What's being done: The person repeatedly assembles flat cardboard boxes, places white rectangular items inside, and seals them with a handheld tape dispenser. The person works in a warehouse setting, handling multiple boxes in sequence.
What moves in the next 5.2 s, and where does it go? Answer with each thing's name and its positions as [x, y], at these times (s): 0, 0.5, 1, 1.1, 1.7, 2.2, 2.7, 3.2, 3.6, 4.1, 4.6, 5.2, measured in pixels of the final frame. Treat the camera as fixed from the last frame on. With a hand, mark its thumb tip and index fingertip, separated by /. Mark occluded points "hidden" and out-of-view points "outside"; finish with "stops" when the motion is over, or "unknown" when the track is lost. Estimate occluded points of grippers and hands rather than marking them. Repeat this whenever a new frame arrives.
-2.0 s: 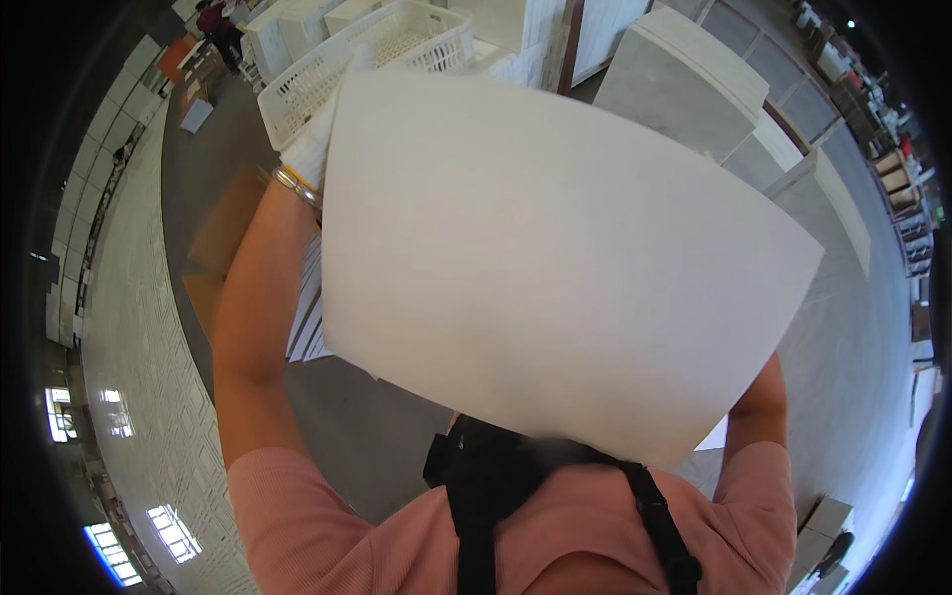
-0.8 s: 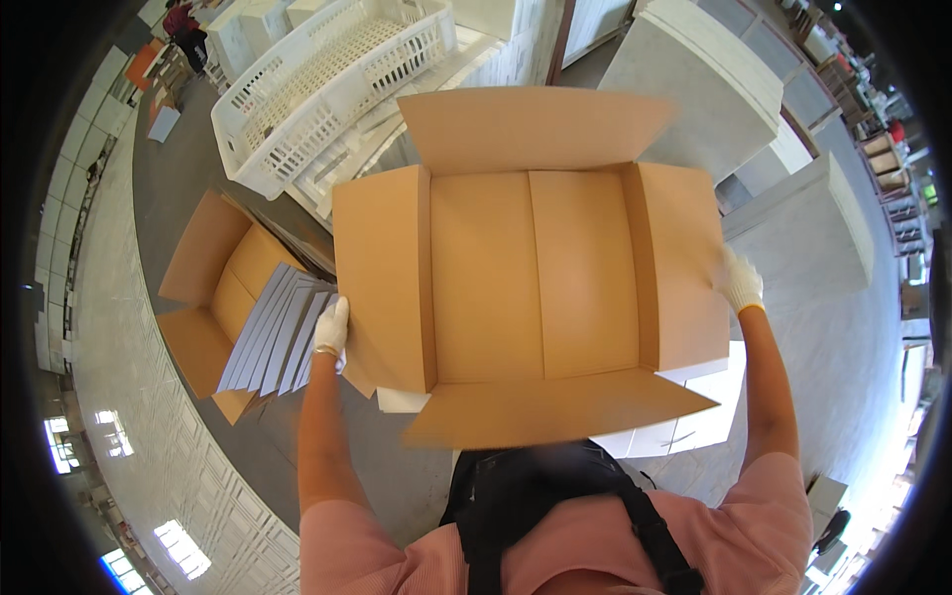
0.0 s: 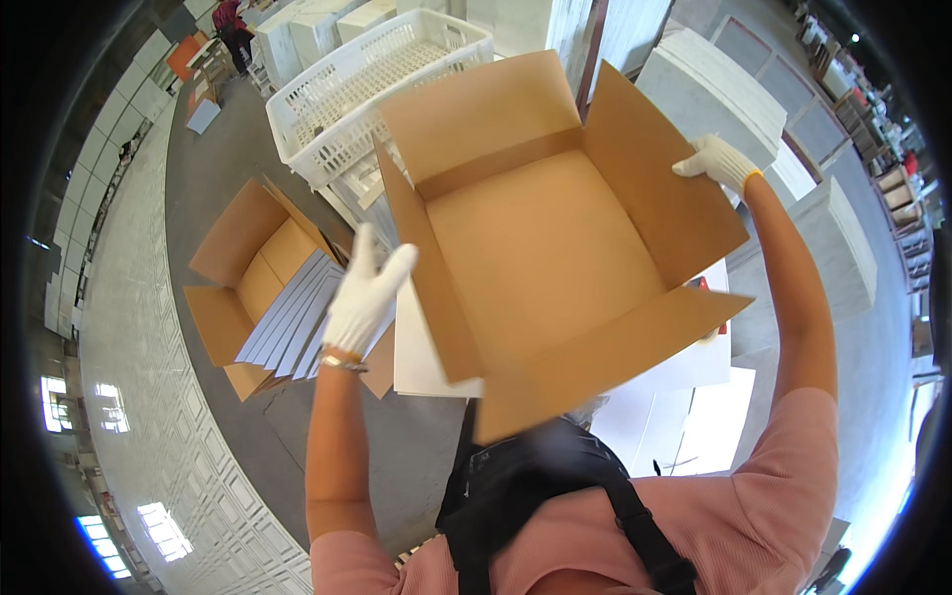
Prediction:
white cardboard box with brown interior: [538, 253] [533, 255] [454, 229] [395, 221] [219, 280] [244, 297] [254, 284] [236, 264] stops
white cardboard box with brown interior: [424, 364] [424, 364] [424, 364] [424, 364] [424, 364] [424, 364] [424, 364] [424, 364] [424, 364] [578, 272] [609, 253] [490, 272]
red handheld tape dispenser: [707, 297] [707, 297] [707, 297] [707, 297] [707, 297] [707, 297] [707, 297] [707, 297] [695, 294] [679, 303] [704, 296] [717, 288]
left hand: [411, 249]/[371, 225] [327, 296]/[340, 295] [267, 351]/[283, 348] [228, 367]/[243, 356] [161, 397]/[178, 399] [206, 389]/[220, 398] [223, 360]/[214, 371] [210, 350]/[198, 345] [395, 330]/[372, 311] [374, 299]/[351, 288] [312, 284]/[320, 286] [194, 326]/[224, 325]
right hand: [676, 167]/[673, 160] [700, 250]/[695, 257] [730, 175]/[716, 174] [710, 116]/[704, 108] [289, 121]/[303, 115] [310, 186]/[326, 180] [319, 188]/[332, 181] [339, 258]/[326, 226] [695, 297]/[717, 263] [681, 307]/[691, 294] [706, 301]/[710, 293] [691, 279]/[721, 211]

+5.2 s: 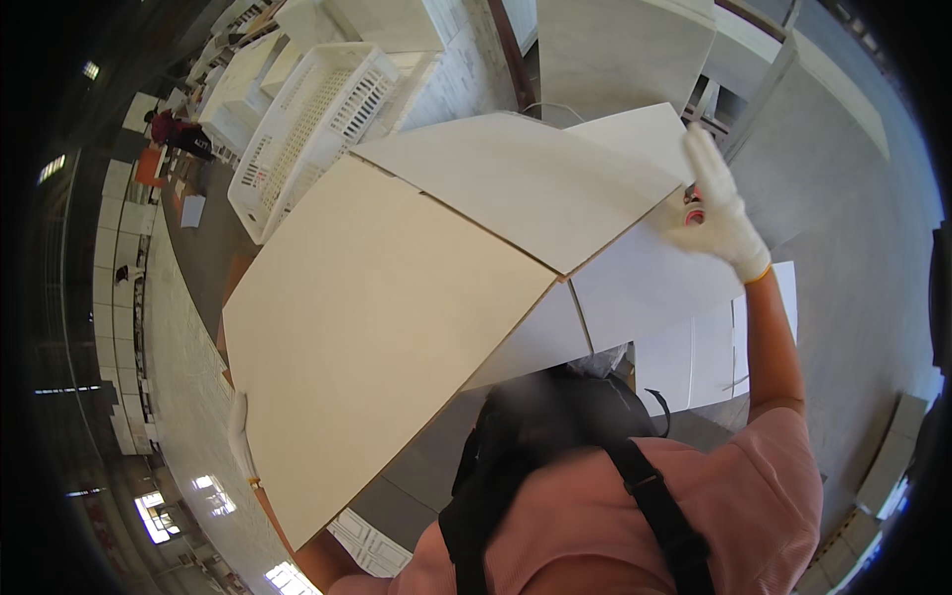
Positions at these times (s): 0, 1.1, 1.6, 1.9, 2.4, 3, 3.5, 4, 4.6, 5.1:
white cardboard box with brown interior: [431, 290] [458, 265] [474, 253] [452, 244] [480, 270] [521, 265] [513, 241] [508, 240] [530, 252] [522, 253]
left hand: [240, 395]/[263, 385] [305, 305]/[329, 277] [324, 284]/[330, 267] [235, 278]/[229, 196] [358, 202]/[368, 196] [515, 279]/[521, 229] [357, 292]/[367, 240] [427, 322]/[352, 274] [390, 291]/[389, 260] [369, 305]/[365, 277]
right hand: [671, 220]/[680, 135] [581, 142]/[510, 85] [645, 185]/[614, 187] [727, 262]/[748, 267] [547, 346]/[561, 343] [705, 487]/[637, 433] [616, 259]/[579, 210] [427, 55]/[439, 13] [609, 168]/[619, 118] [693, 169]/[713, 149]

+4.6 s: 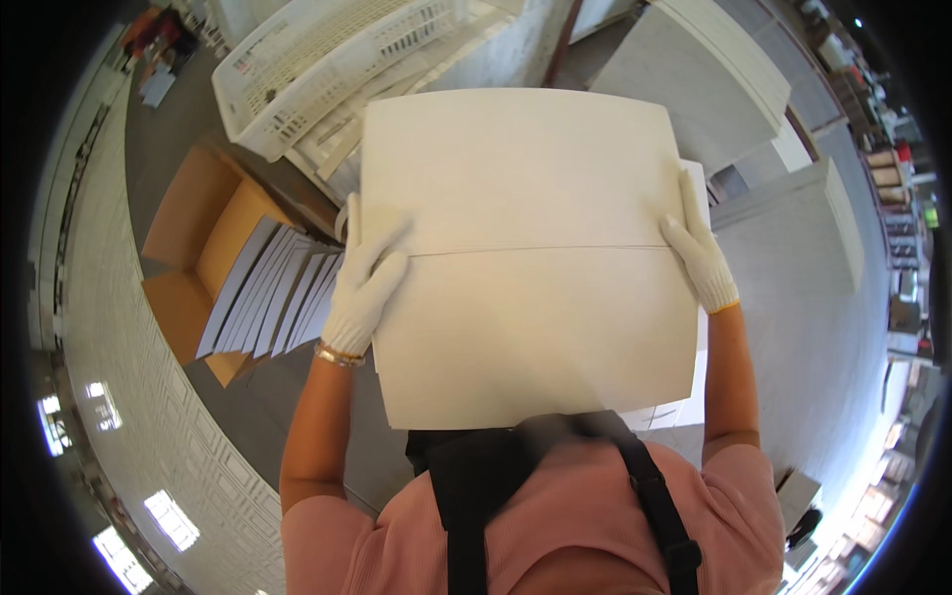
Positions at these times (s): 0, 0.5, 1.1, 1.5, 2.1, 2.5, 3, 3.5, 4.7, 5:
white cardboard box with brown interior: [533, 253] [537, 266] [540, 244] [529, 255] [511, 270] [503, 269] [497, 275] [488, 266] [472, 247] [509, 252]
red handheld tape dispenser: [699, 286] [693, 277] [733, 239] [588, 230] [594, 235] [602, 229] [625, 221] [622, 225] [572, 254] [567, 253]
left hand: [404, 260]/[405, 220] [366, 265]/[363, 229] [384, 252]/[393, 224] [413, 244]/[422, 215] [536, 225]/[550, 236] [531, 232]/[546, 248] [558, 214]/[571, 238] [560, 214]/[567, 248] [400, 251]/[394, 268] [419, 256]/[414, 271]
right hand: [665, 220]/[682, 176] [704, 236]/[719, 223] [743, 252]/[752, 202] [611, 247]/[575, 178] [624, 252]/[574, 189] [629, 250]/[581, 183] [639, 245]/[604, 172] [638, 248]/[598, 175] [594, 271]/[518, 231] [587, 269]/[509, 231]

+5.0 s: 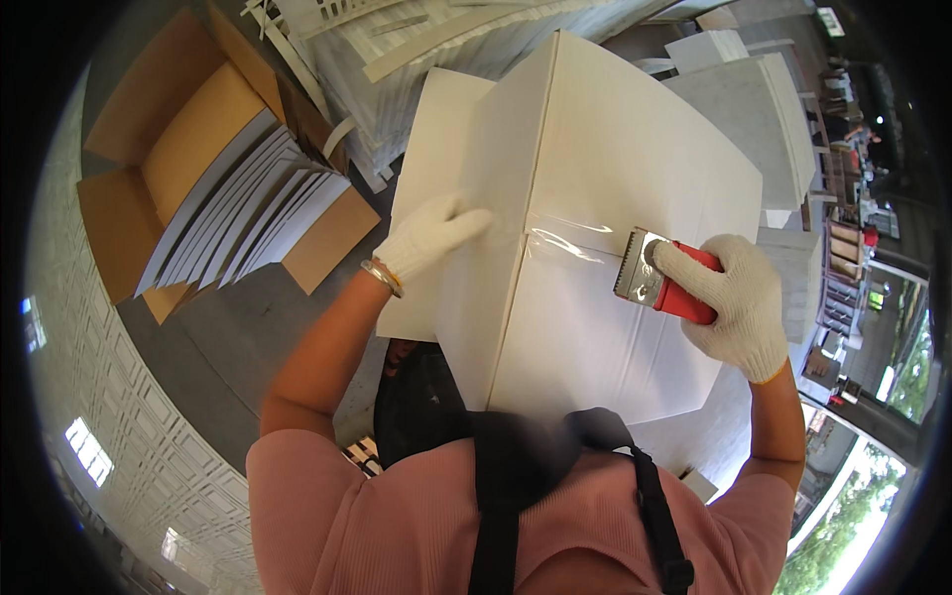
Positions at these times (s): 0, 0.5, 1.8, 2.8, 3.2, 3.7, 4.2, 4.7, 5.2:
white cardboard box with brown interior: [580, 245] [587, 245] [611, 254] [642, 258] [691, 288] [650, 276] [653, 262] [584, 231] [684, 152]
red handheld tape dispenser: [665, 278] [661, 270] [756, 313] [723, 286] [749, 289] [692, 287] [715, 303] stops
left hand: [474, 218]/[455, 232] [453, 140]/[477, 168] [705, 144]/[682, 140] [705, 131]/[715, 112] [722, 298]/[722, 288] [723, 311]/[698, 281] [660, 256]/[677, 205] unknown
right hand: [692, 306]/[656, 256] [685, 291]/[647, 246] [763, 327]/[758, 307] [720, 300]/[712, 268] [743, 296]/[730, 276] [687, 289]/[687, 256] [696, 262]/[716, 214] [709, 245]/[685, 227] [849, 269]/[839, 229]

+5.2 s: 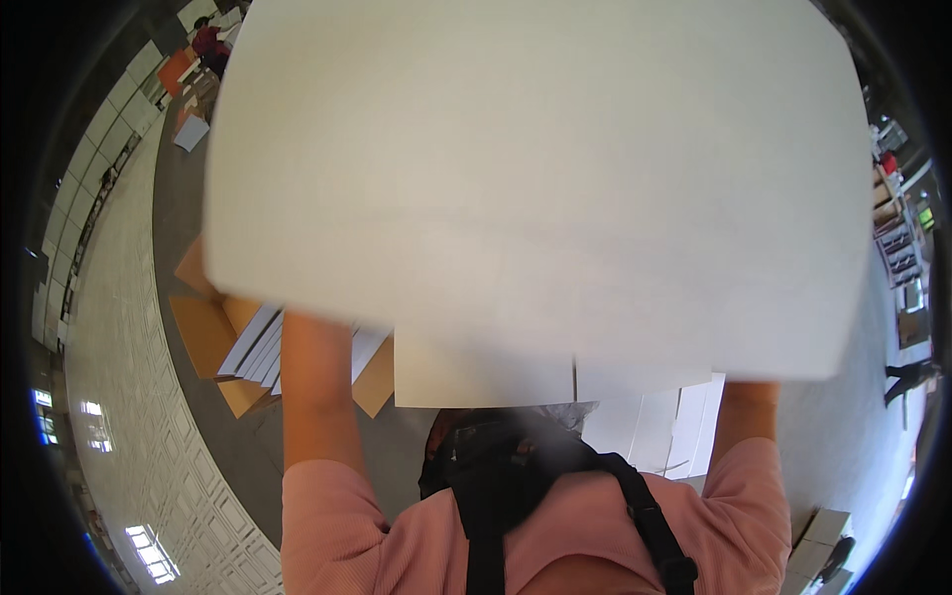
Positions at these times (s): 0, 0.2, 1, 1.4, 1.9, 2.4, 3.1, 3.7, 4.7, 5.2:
white cardboard box with brown interior: [535, 186] [556, 214] [525, 290] [513, 273] [528, 269] [530, 280] [399, 213] [215, 272] [256, 287] [246, 262]
right hand: [758, 166]/[723, 144] [725, 187]/[693, 169] [693, 302]/[709, 270] [601, 165]/[607, 148] [647, 206]/[656, 203] [687, 234]/[685, 242] [695, 98]/[683, 91] [273, 111]/[287, 108] [314, 201]/[317, 173] [370, 256]/[364, 228]

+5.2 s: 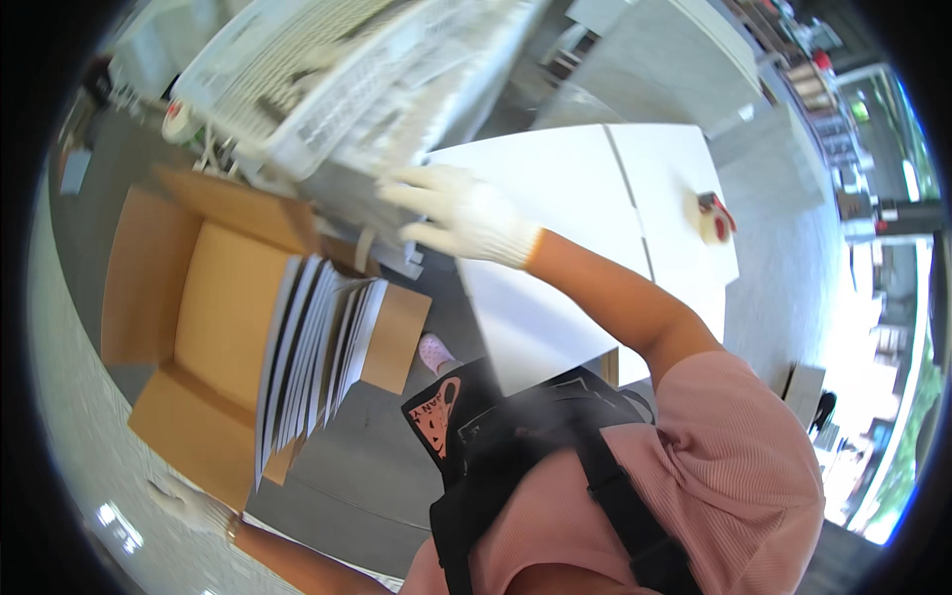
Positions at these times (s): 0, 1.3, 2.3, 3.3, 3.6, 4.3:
white cardboard box with brown interior: [588, 238] [586, 226] [720, 209] [668, 227] [552, 199] [591, 193]
red handheld tape dispenser: [714, 219] [692, 222] [706, 215] [766, 248] stops
left hand: [161, 472]/[149, 475] [430, 304]/[403, 299] [283, 584]/[228, 506] [335, 529]/[336, 506] outside [734, 318]/[624, 250]
right hand: [419, 228]/[399, 186] [697, 222]/[700, 214] [704, 222]/[705, 213] [799, 173]/[800, 150] [767, 144]/[776, 114] [759, 144]/[781, 129]

